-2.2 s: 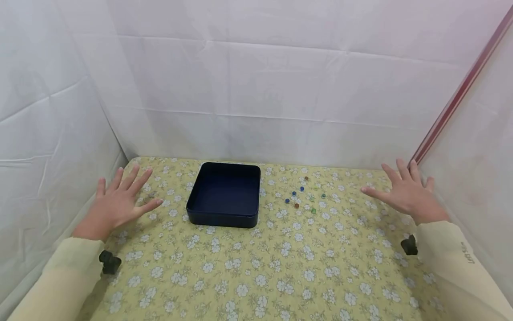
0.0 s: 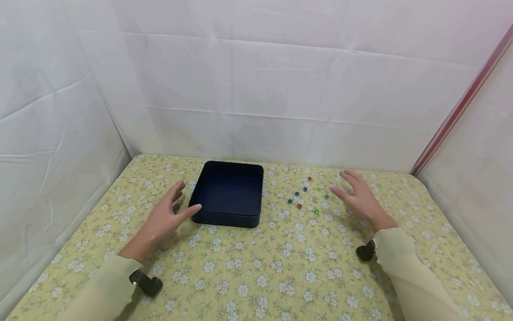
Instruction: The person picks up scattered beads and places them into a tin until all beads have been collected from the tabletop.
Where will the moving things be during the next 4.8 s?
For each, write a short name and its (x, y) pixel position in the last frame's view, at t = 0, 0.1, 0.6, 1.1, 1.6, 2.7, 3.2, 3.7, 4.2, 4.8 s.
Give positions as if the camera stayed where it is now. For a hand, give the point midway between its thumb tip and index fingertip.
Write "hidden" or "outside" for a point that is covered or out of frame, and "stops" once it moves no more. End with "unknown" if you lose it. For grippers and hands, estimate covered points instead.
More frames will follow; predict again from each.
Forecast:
dark green glass bead: (326, 197) (326, 197) (326, 197) (326, 197) (326, 197) (325, 197) (326, 197) (323, 195) (314, 194) (296, 192)
left hand: (189, 190) (190, 191) (196, 195) stops
right hand: (328, 179) (326, 180) (317, 184) (312, 189) (315, 193) (316, 196) (317, 196) (313, 196) (304, 194) (288, 193)

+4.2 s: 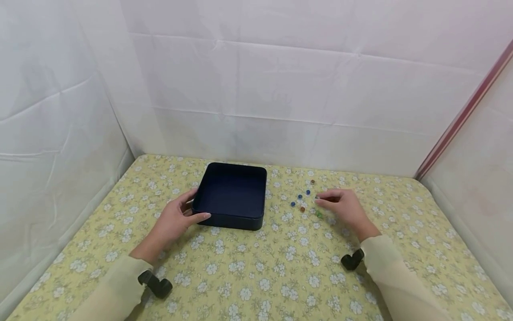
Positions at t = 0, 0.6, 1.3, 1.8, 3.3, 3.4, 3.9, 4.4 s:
dark green glass bead: (317, 197) (300, 194) (284, 192) (274, 190) (243, 181) (240, 180) (234, 178) (224, 178)
right hand: (307, 197) (291, 195) (277, 193) (267, 191) (238, 183) (236, 182) (228, 180) (220, 181)

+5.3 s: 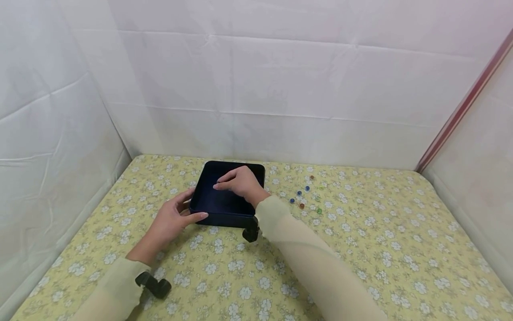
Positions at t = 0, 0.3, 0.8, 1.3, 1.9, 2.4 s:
dark green glass bead: (217, 183) (216, 184) (216, 187) (217, 189) (219, 191) (222, 195)

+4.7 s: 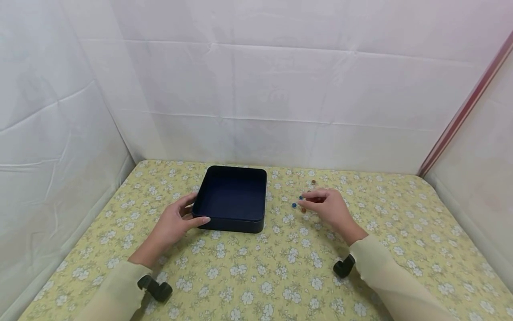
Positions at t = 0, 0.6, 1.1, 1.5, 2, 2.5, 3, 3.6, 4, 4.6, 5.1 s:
light green glass bead: hidden (321, 213) (321, 213) (321, 213) (321, 214) (321, 214) (313, 210) (303, 204) (299, 199) (290, 195) (281, 192)
right hand: (293, 198) (303, 202) (308, 207) (310, 211) (311, 213) (311, 214) (303, 211) (294, 204) (290, 201) (282, 195) (273, 194)

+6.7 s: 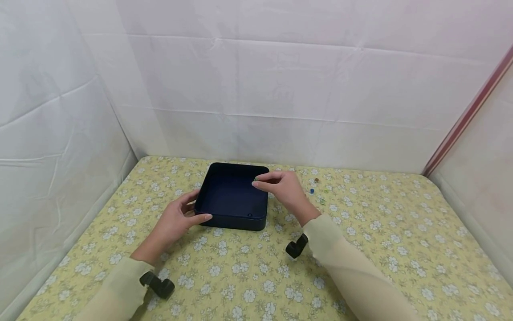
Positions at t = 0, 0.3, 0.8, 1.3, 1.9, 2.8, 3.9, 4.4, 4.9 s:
light green glass bead: (255, 179) (248, 178) (239, 176) (231, 175) (224, 176) (223, 180) (224, 184) (224, 186) (225, 192)
right hand: (250, 181) (244, 180) (234, 179) (226, 177) (220, 178) (218, 182) (220, 187) stops

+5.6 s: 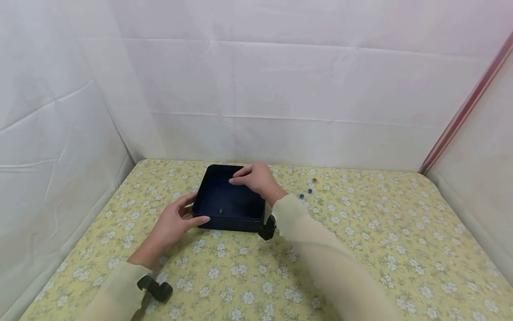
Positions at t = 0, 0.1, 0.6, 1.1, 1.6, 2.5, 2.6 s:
right hand: (228, 179) (231, 179) (246, 179) (263, 183) (283, 186) (306, 188) (307, 189)

